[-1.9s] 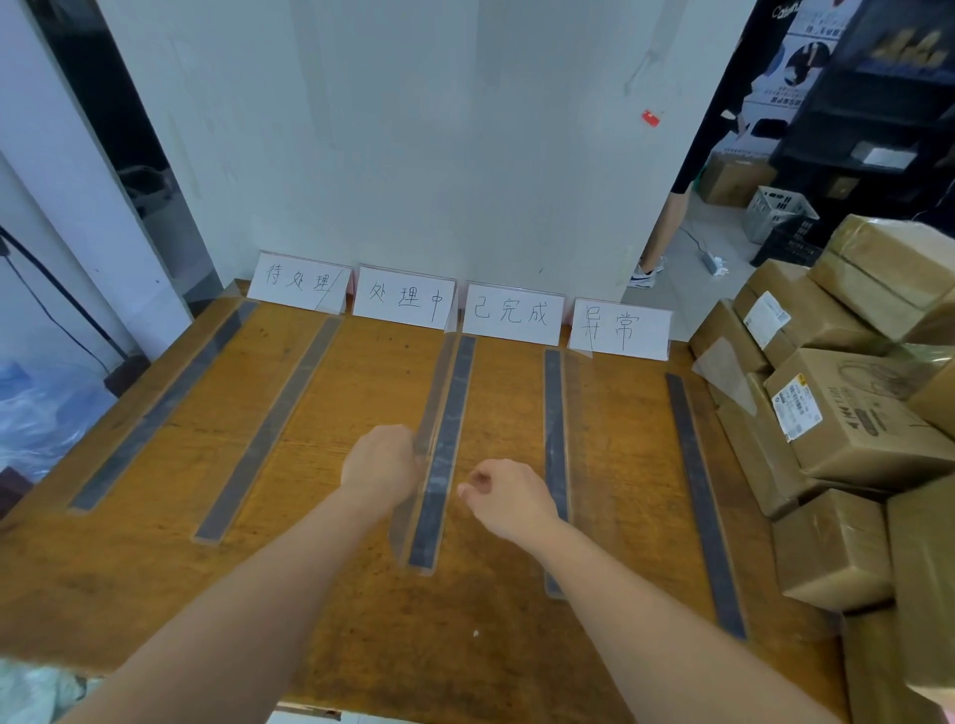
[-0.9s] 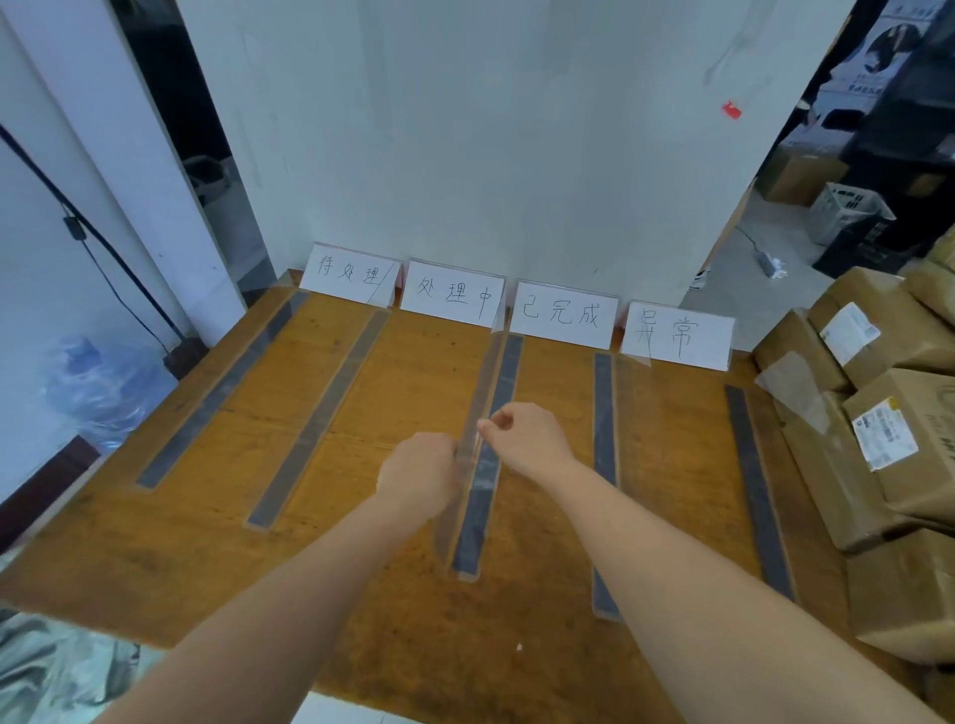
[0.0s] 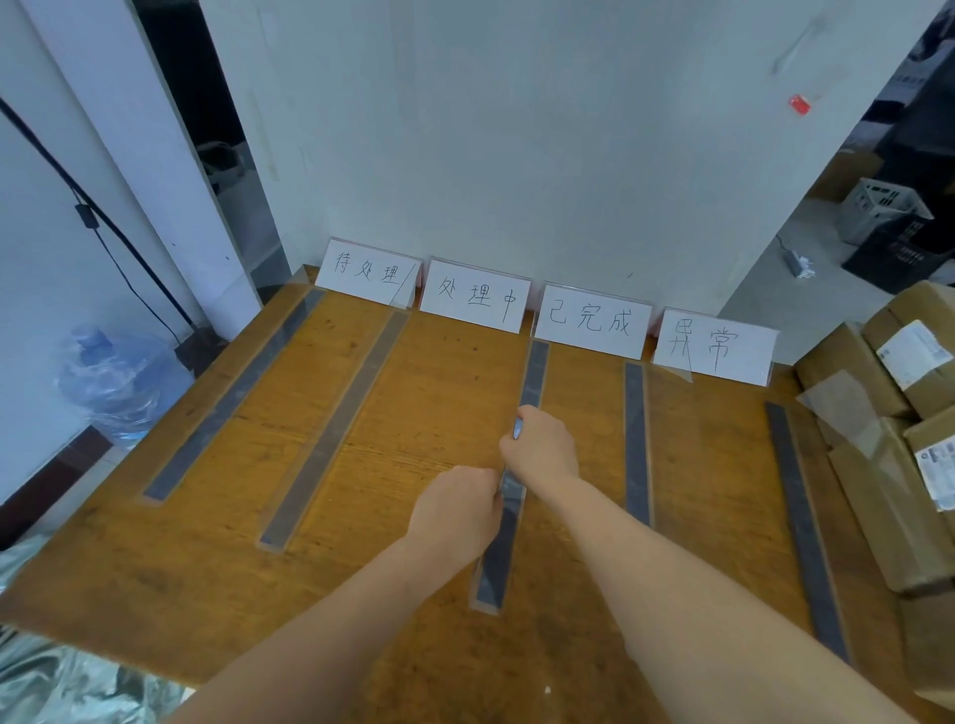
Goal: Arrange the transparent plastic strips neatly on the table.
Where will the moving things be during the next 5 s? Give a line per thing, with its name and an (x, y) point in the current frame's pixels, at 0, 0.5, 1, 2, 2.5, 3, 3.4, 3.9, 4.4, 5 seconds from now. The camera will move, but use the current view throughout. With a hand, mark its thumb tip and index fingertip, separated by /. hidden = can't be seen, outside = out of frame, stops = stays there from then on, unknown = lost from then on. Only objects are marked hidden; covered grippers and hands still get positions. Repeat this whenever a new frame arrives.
transparent plastic strip with dark base: (512, 469) (512, 472) (512, 472) (541, 459) stops
transparent plastic strip with dark base: (640, 485) (640, 485) (640, 485) (640, 485) (640, 485) (651, 504) (658, 506) (675, 511) (694, 516) (721, 523)
transparent plastic strip with dark base: (803, 522) (803, 522) (803, 522) (803, 522) (803, 522) (837, 565) (840, 564) (842, 551) (845, 549) (858, 553)
left hand: (491, 478)/(488, 497) (498, 481)/(482, 499) (496, 469)/(471, 464) (649, 447)/(646, 402) (775, 508)/(748, 479) (765, 535)/(742, 508) (710, 532)/(720, 512) (715, 526)/(721, 512) (712, 528)/(719, 511) (700, 519)/(715, 509)
right hand: (514, 432)/(516, 420) (496, 426)/(515, 413) (501, 431)/(519, 412) (707, 448)/(719, 427) (884, 539)/(896, 529) outside/(949, 614) (948, 608)/(938, 609) (934, 583)/(926, 584) stops

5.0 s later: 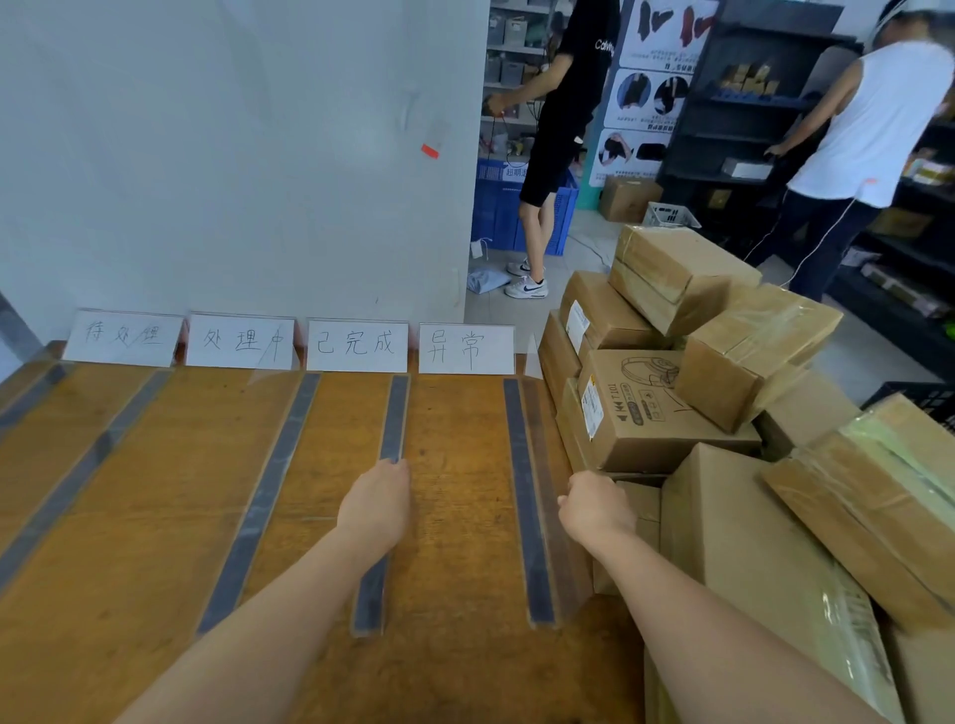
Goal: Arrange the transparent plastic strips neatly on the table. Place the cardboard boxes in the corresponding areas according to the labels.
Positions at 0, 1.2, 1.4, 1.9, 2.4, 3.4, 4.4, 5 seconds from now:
transparent plastic strip with dark base: (385, 490) (407, 498) stops
small cardboard box with green note: (873, 505) (873, 505) (873, 505) (873, 505) (845, 485) (842, 440) (665, 398) (499, 352)
left hand: (388, 493)/(406, 482) (432, 456)/(429, 436) (459, 429)/(459, 394) (648, 407)/(650, 367) (855, 525)/(845, 402) (870, 477)/(867, 449) (645, 428)/(642, 401) (467, 364)/(458, 343)
right hand: (565, 491)/(568, 494) (551, 460)/(568, 438) (560, 433)/(578, 403) (718, 389)/(749, 343) (905, 558)/outside outside (759, 441)/(770, 394) (538, 370)/(544, 347)

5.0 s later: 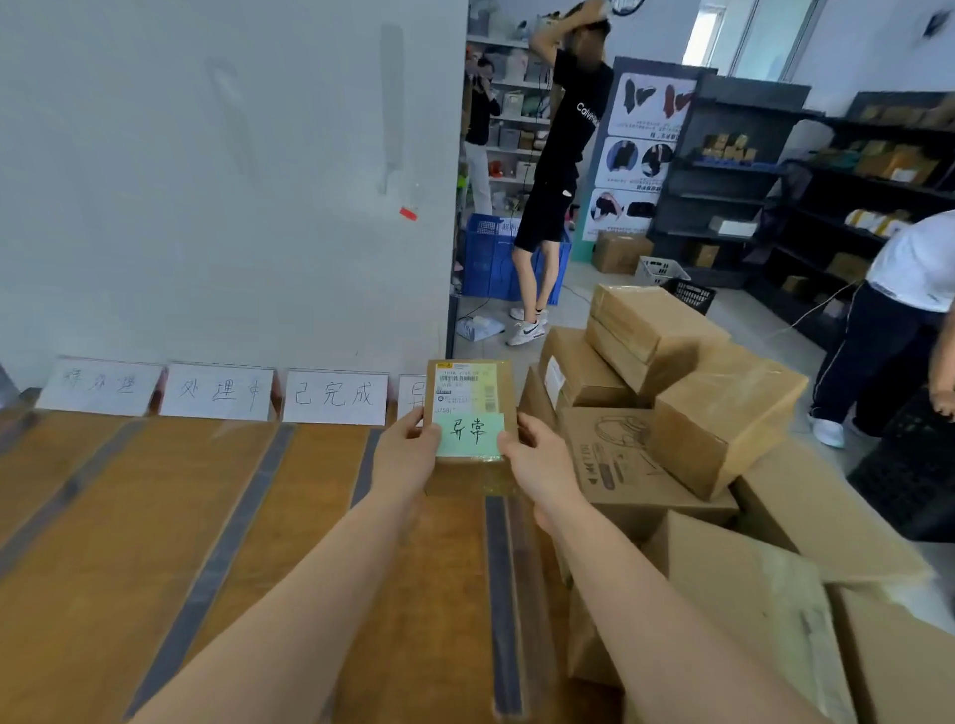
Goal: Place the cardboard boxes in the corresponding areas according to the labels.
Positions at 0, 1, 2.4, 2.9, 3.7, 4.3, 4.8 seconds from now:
small cardboard box with green note: (470, 411) (444, 444) stops
cardboard box with pink note: (746, 620) (746, 620) (746, 620) (737, 672) (760, 652) (737, 684) (753, 552)
left hand: (432, 425)/(426, 402) (422, 453)/(425, 439) (698, 590)/(680, 503) (735, 709)/(695, 601) outside/(753, 572) (794, 679)/(809, 591) (896, 625)/(659, 448)
right hand: (505, 432)/(513, 407) (469, 447)/(467, 437) (822, 600)/(825, 520) outside/(809, 666) (933, 613)/(893, 635) (928, 598)/(875, 616) outside/(868, 579)

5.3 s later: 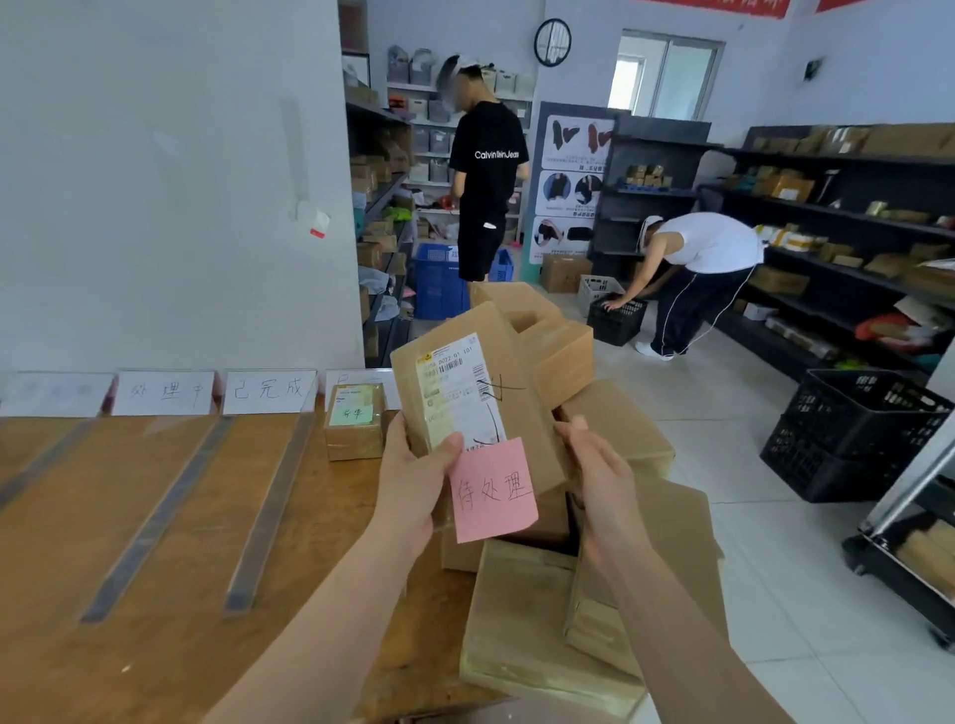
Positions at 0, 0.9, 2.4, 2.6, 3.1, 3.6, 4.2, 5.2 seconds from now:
cardboard box with pink note: (477, 411) (181, 440) outside outside outside outside (18, 440) (34, 437)
left hand: (459, 438)/(426, 407) (114, 513)/(88, 451) outside outside outside outside outside outside
right hand: (561, 419)/(543, 431) (230, 468)/(252, 444) outside outside outside outside outside outside

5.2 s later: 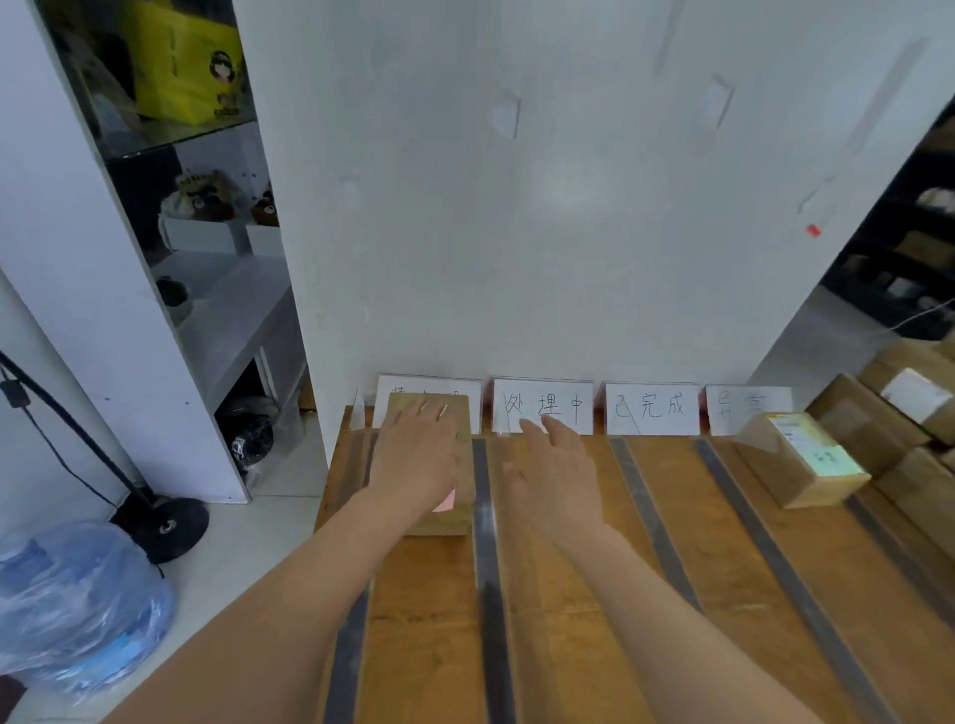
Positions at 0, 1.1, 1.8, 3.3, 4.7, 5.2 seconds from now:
left hand: (460, 441)/(454, 398) outside outside outside outside outside
right hand: (512, 456)/(525, 412) outside outside outside outside outside

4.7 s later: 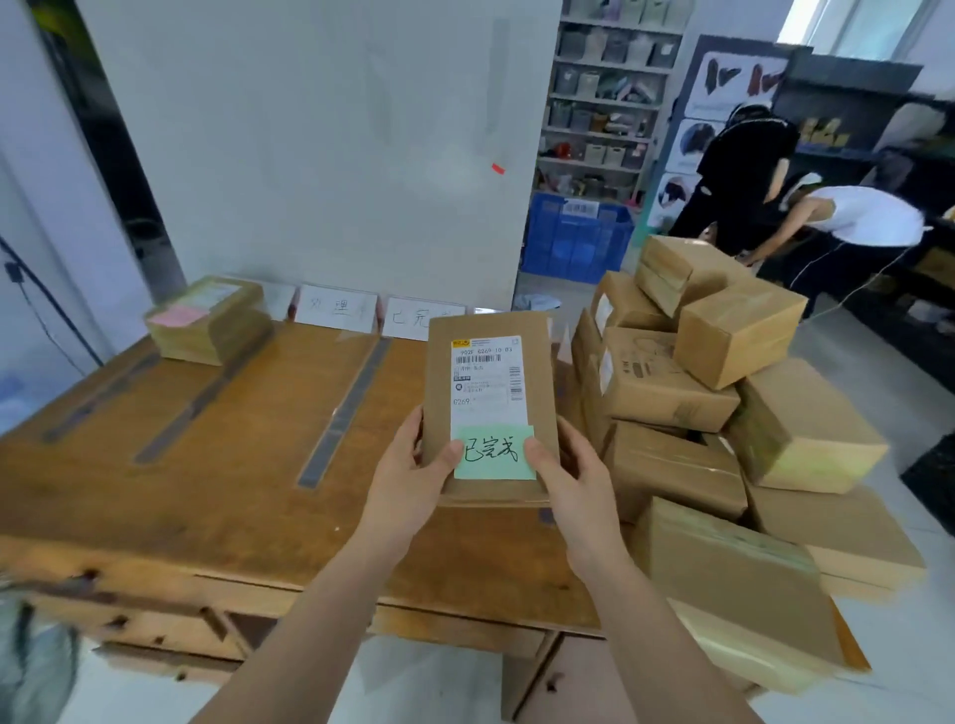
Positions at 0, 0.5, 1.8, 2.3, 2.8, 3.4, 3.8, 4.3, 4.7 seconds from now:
medium cardboard box with green note: (491, 408) (402, 360) (412, 342) (416, 349) (411, 340) stops
left hand: (457, 438)/(433, 400) (357, 365)/(347, 347) (384, 334)/(382, 328) (390, 342)/(386, 336) (392, 334)/(385, 318) (396, 322)/(394, 286) (424, 355)/(426, 311) (560, 457)/(573, 403) (692, 568)/(683, 495)
right hand: (524, 441)/(543, 415) (421, 375)/(439, 364) (425, 335)/(429, 339) (429, 344)/(431, 347) (420, 328)/(433, 317) (451, 327)/(469, 298) (494, 382)/(526, 350) (637, 502)/(676, 472) (749, 603)/(793, 569)

